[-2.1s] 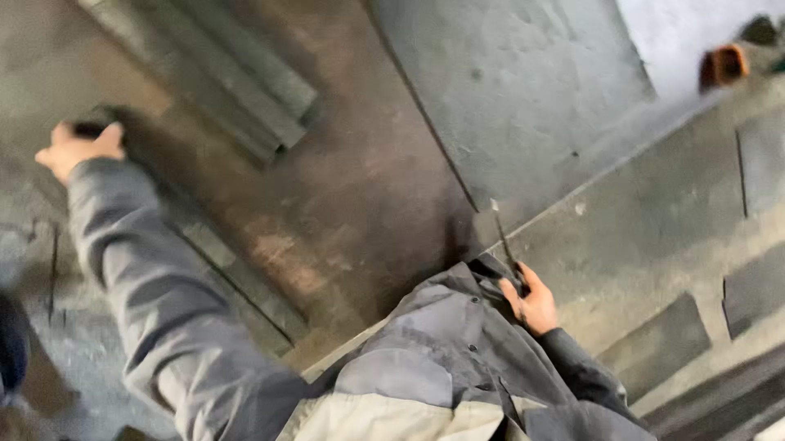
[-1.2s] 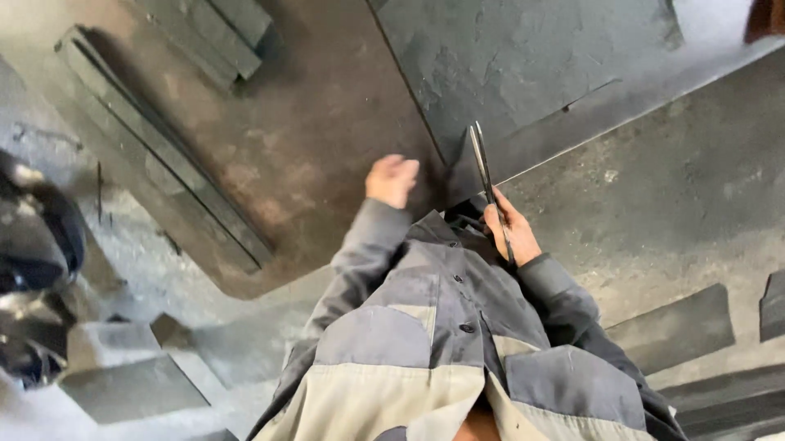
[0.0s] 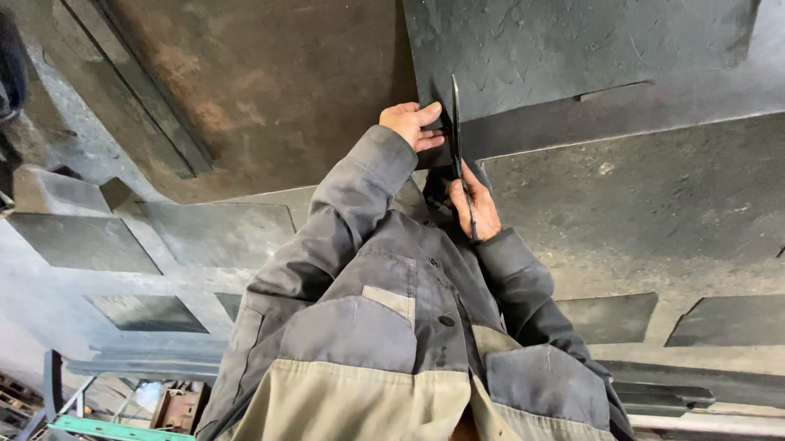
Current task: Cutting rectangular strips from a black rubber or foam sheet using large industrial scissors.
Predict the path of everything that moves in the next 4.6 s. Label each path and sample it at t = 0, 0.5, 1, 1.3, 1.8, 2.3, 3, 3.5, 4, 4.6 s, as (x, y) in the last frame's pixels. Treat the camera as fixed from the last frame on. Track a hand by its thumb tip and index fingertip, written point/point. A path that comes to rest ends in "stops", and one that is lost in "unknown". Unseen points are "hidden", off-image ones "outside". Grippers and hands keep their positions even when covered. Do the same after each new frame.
large industrial scissors: (459, 159) (455, 153) (451, 151) (448, 154) (451, 122) (437, 130) (441, 86) (434, 86) (431, 22) (431, 24)
large black rubber sheet: (570, 49) (568, 37) (572, 32) (571, 25) (579, 18) (563, 17) outside outside outside outside
black rubber strip: hidden hidden hidden hidden hidden (419, 109) (433, 111) (417, 93) (427, 75) (413, 42)
left hand: (436, 105)/(435, 109) (434, 108)/(437, 111) (435, 109)/(437, 113) (428, 87)/(432, 93) (429, 95)/(434, 103) (414, 68)/(418, 78) (421, 74)/(424, 85) (414, 78)/(422, 85) (415, 35)/(425, 47) (409, 3)/(413, 16)
right hand: (451, 183)/(455, 156) (449, 178)/(453, 154) (441, 177)/(444, 159) (439, 187)/(449, 155) (439, 154)/(455, 113) (434, 165)/(448, 124) (432, 134)/(445, 87) (426, 132)/(444, 92) (416, 90)/(432, 40) (418, 90)/(438, 37)

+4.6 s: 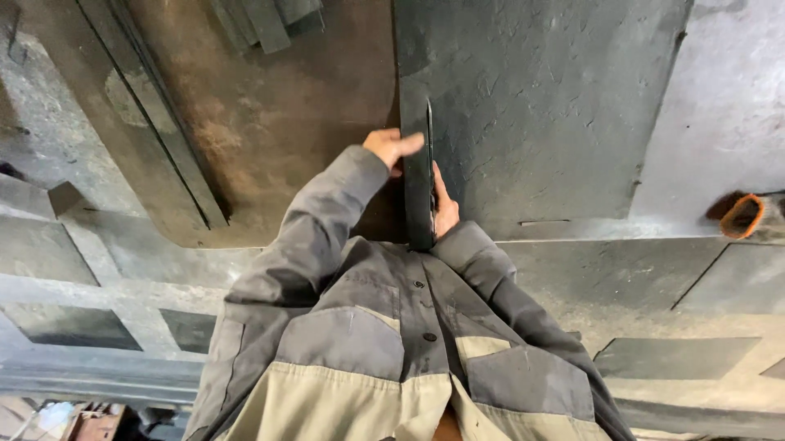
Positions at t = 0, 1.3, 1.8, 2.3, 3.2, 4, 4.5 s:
large industrial scissors: (432, 153) (439, 80) (437, 73) (439, 54) (431, 42) outside outside
large black rubber sheet: (540, 110) (552, 64) (556, 53) (551, 28) (549, 8) outside (517, 95)
black rubber strip: (417, 165) (426, 125) (424, 113) (426, 96) (416, 79) (413, 52) (418, 91)
left hand: (419, 140)/(418, 144) (419, 81)/(422, 94) (418, 82)/(422, 94) (415, 29)/(421, 43) outside outside (417, 1)/(421, 12)
right hand: (416, 200)/(436, 162) (422, 143)/(442, 98) (416, 131)/(439, 88) (417, 121)/(439, 72) (414, 103)/(437, 59) (405, 54)/(430, 2) (433, 48)/(437, 3)

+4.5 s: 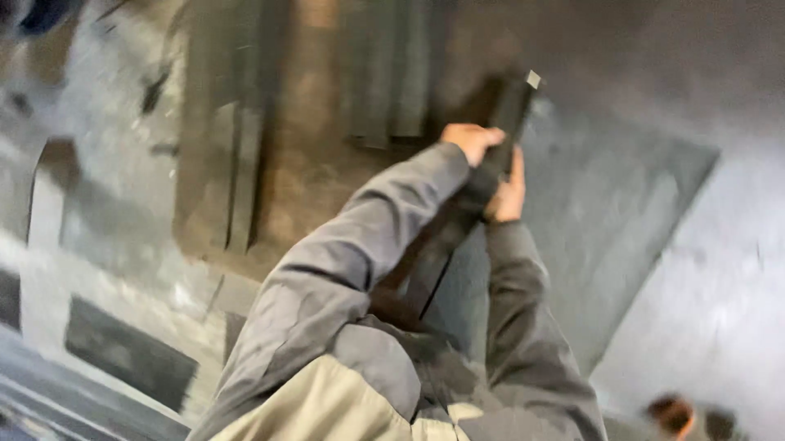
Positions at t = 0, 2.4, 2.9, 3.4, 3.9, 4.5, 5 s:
large industrial scissors: (521, 116) hidden (513, 167) (520, 312) (492, 334) (498, 303) (503, 299)
large black rubber sheet: (583, 227) (583, 227) (583, 227) (583, 227) (665, 324) (661, 312) (671, 307)
black rubber strip: (472, 196) (394, 157) (387, 133) stops
left hand: (500, 134)/(495, 142) (346, 252)/(340, 239) (331, 244)/(313, 231) (473, 258)/(469, 251) (493, 258)/(484, 254) stops

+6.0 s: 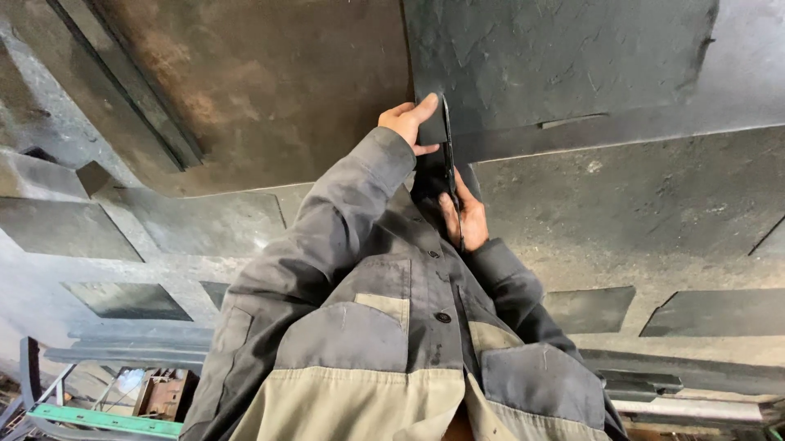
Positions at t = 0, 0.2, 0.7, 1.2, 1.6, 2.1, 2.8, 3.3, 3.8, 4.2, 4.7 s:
large industrial scissors: (450, 165) (452, 160) (444, 131) (445, 131) (447, 89) (438, 95) (436, 38) (437, 20) outside outside outside
large black rubber sheet: (558, 59) (554, 50) (558, 44) (559, 26) (568, 9) (560, 5) outside outside outside outside outside
black rubber strip: hidden hidden hidden (428, 105) (434, 111) (421, 100) (429, 94) (426, 60) (428, 19) outside outside
left hand: (431, 101)/(432, 107) (425, 102)/(430, 110) (424, 106)/(430, 114) (422, 59)/(428, 71) (425, 70)/(429, 81) (420, 55)/(422, 69) (419, 45)/(424, 57) outside outside outside outside
right hand: (443, 194)/(454, 165) (443, 187)/(459, 148) (434, 162)/(450, 123) (432, 165)/(447, 125) (433, 131)/(450, 87) (433, 145)/(445, 95) (417, 101)/(437, 51) (418, 96)/(441, 38) (419, 22)/outside (418, 14)/outside outside

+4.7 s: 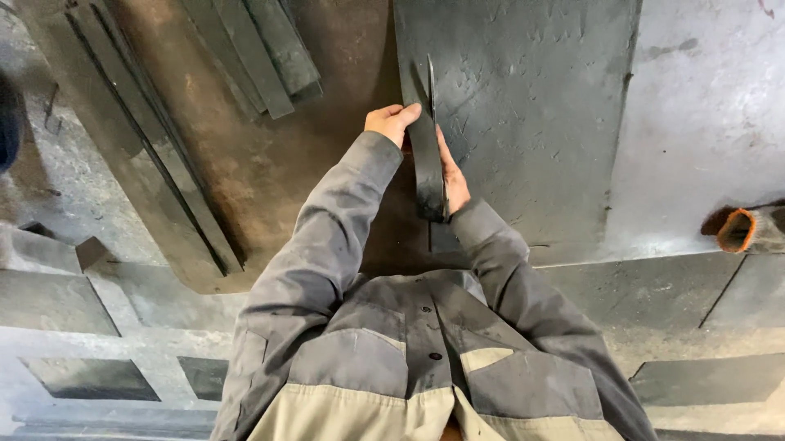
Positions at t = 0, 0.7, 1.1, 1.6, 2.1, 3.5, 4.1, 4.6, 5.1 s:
large industrial scissors: (434, 116) (428, 121) (432, 79) (429, 70) (430, 67) (441, 45) (397, 130) (305, 32) outside
large black rubber sheet: (527, 116) (533, 103) (532, 89) (536, 82) (523, 93) (419, 160) stops
black rubber strip: (426, 159) (414, 153) (425, 141) (420, 135) (425, 133) (466, 97) (438, 131) (393, 67) (366, 50)
left hand: (416, 107)/(419, 115) (411, 99)/(413, 109) (413, 80)/(416, 90) (413, 73)/(416, 85) (407, 40)/(411, 53) (443, 36)/(443, 38) (398, 216)/(404, 196) (366, 210)/(369, 200) (348, 201)/(340, 187)
right hand: (417, 172)/(435, 127) (421, 162)/(437, 124) (420, 138)/(436, 95) (418, 126)/(433, 87) (414, 127)/(435, 83) (446, 66)/(428, 52) (387, 166)/(378, 102) (288, 43)/outside outside

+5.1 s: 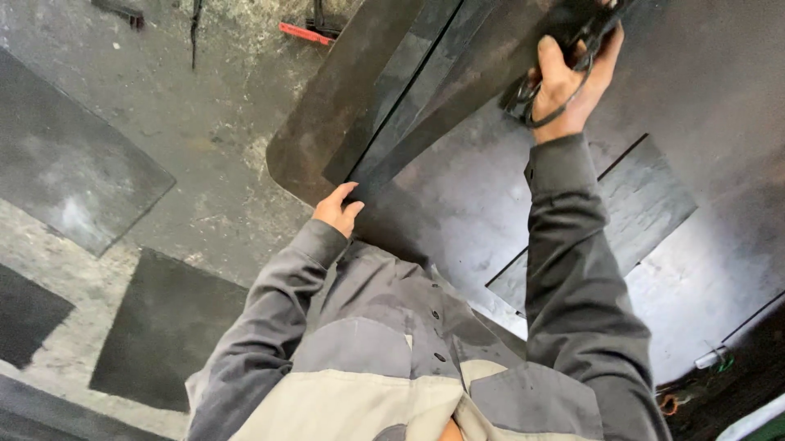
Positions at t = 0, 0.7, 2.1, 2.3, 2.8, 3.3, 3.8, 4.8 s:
large industrial scissors: (589, 43) (525, 27) (509, 268) (501, 264) (492, 283) (605, 331) (507, 268) (478, 259)
large black rubber sheet: (616, 214) (616, 214) (534, 225) (544, 206) (525, 192) (528, 172) (527, 160) (547, 148)
black rubber strip: (460, 108) (429, 92) outside stops
left hand: (359, 203)/(354, 183) (358, 202)/(345, 186) (416, 198)/(401, 196) (424, 201)/(410, 204) (417, 174)/(407, 161) (414, 188)/(402, 179) (413, 185)/(402, 175) (427, 12)/(422, 34)
right hand: (550, 40)/(600, 11) outside (485, 271)/(506, 280) (480, 266)/(499, 274) (473, 295)/(487, 292) (578, 315)/(594, 326) (493, 259)/(502, 266) (462, 263)/(473, 261)

